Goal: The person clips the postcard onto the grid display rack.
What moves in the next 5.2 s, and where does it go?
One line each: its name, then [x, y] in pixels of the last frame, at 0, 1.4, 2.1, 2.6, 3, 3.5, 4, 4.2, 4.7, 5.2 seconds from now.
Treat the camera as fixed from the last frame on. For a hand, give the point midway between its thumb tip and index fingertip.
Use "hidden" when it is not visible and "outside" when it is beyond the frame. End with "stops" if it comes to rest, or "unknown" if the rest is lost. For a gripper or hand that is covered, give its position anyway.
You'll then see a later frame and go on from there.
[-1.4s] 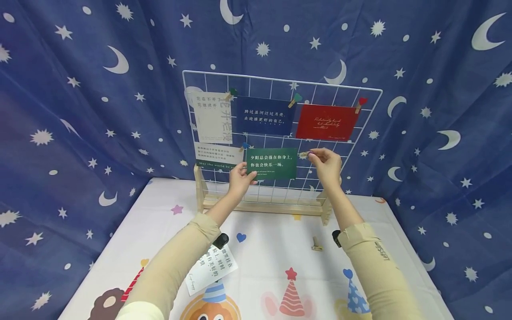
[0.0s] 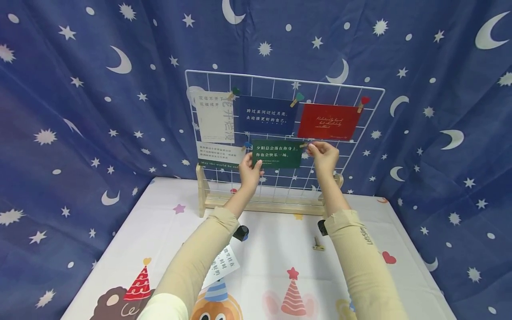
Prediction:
left hand: [260, 158] [250, 160] [245, 170] [243, 180] [229, 183] [221, 195] [207, 204] [205, 210] [203, 237] [203, 263]
right hand: [309, 143] [311, 149] [312, 163] [311, 173] [312, 181] [315, 190] [322, 201] [327, 204] [336, 209] [330, 213]

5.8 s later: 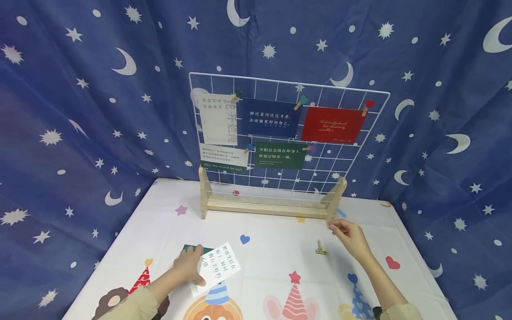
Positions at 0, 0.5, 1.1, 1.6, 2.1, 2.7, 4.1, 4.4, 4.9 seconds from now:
white postcard with green text: [214, 268] [216, 267] [214, 254] [219, 246] [226, 238] [236, 226] [242, 214] stops
wooden clip with green heart: [319, 244] [319, 244] [319, 244] [319, 244] [319, 244] [317, 245] [317, 240] [318, 235] [319, 232]
left hand: [203, 269] [202, 268] [200, 255] [206, 250] [214, 245] [224, 234] [233, 225] [234, 224] [232, 221]
right hand: [329, 225] [321, 235] [322, 240] [322, 242] [320, 241] [319, 247] [319, 244] [318, 237] [317, 230]

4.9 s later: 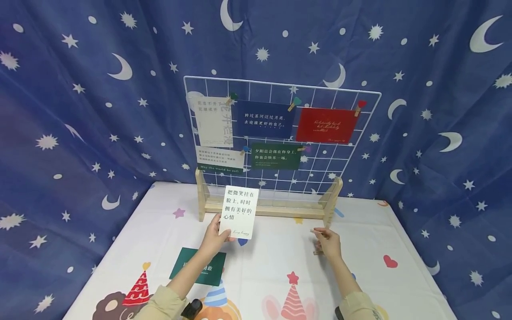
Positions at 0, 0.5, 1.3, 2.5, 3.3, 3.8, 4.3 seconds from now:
white postcard with green text: [238, 212] [243, 213] [261, 208] [292, 197] [313, 186] [316, 178] [316, 177]
wooden clip with green heart: [315, 231] [311, 228] [313, 222] [337, 206] [348, 177] [348, 162] [342, 157]
left hand: [229, 222] [231, 223] [244, 221] [279, 209] [299, 200] [301, 192] [302, 190]
right hand: [314, 230] [312, 228] [314, 223] [336, 203] [351, 175] [351, 160] [346, 152]

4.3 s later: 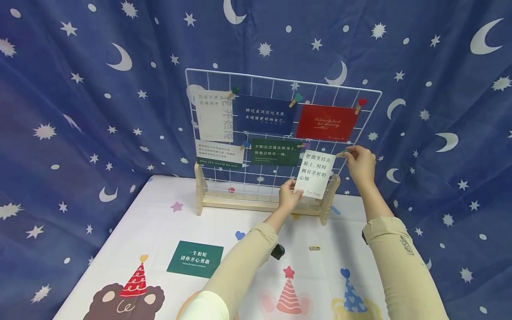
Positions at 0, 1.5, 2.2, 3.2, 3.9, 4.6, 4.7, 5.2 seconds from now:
left hand: [300, 187] [303, 184] [293, 186] [253, 202] [237, 206] [218, 207] [215, 208] [198, 214]
right hand: [346, 150] [339, 152] [338, 150] [342, 153] [345, 166] [345, 184] [345, 187] [343, 204]

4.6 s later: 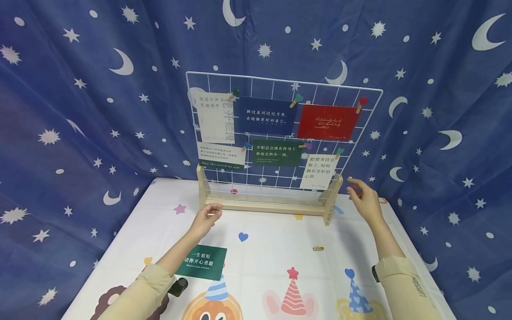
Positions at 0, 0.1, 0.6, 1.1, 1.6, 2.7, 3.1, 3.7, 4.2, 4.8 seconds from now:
teal postcard with centered text: [200, 261] [200, 261] [200, 261] [200, 261] [200, 261] [201, 263] [208, 274] [204, 263] [209, 258] [209, 256]
left hand: [221, 209] [217, 209] [200, 216] [186, 228] [188, 241] [190, 259] [199, 260] [193, 255] stops
right hand: [347, 184] [347, 187] [346, 204] [344, 221] [349, 237] [328, 241] [329, 239] [327, 241] [326, 243] [323, 246]

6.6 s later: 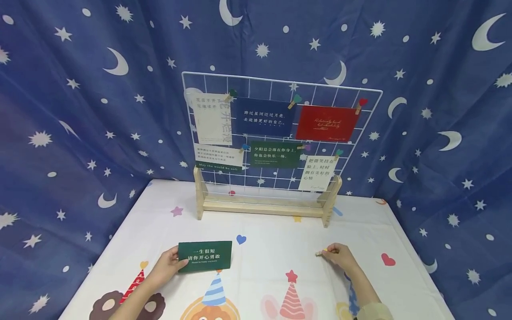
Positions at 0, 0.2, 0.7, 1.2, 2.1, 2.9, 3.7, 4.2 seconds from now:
teal postcard with centered text: [205, 256] [206, 255] [204, 259] [203, 251] [206, 243] [225, 237] [236, 229] [240, 222]
wooden clip with yellow heart: [321, 253] [322, 252] [326, 251] [332, 243] [323, 236] [312, 232] [302, 235] [299, 233]
left hand: [188, 255] [189, 253] [188, 256] [187, 252] [191, 247] [208, 240] [219, 232] [225, 225]
right hand: [324, 254] [326, 253] [329, 251] [331, 242] [324, 235] [315, 234] [304, 234] [301, 233]

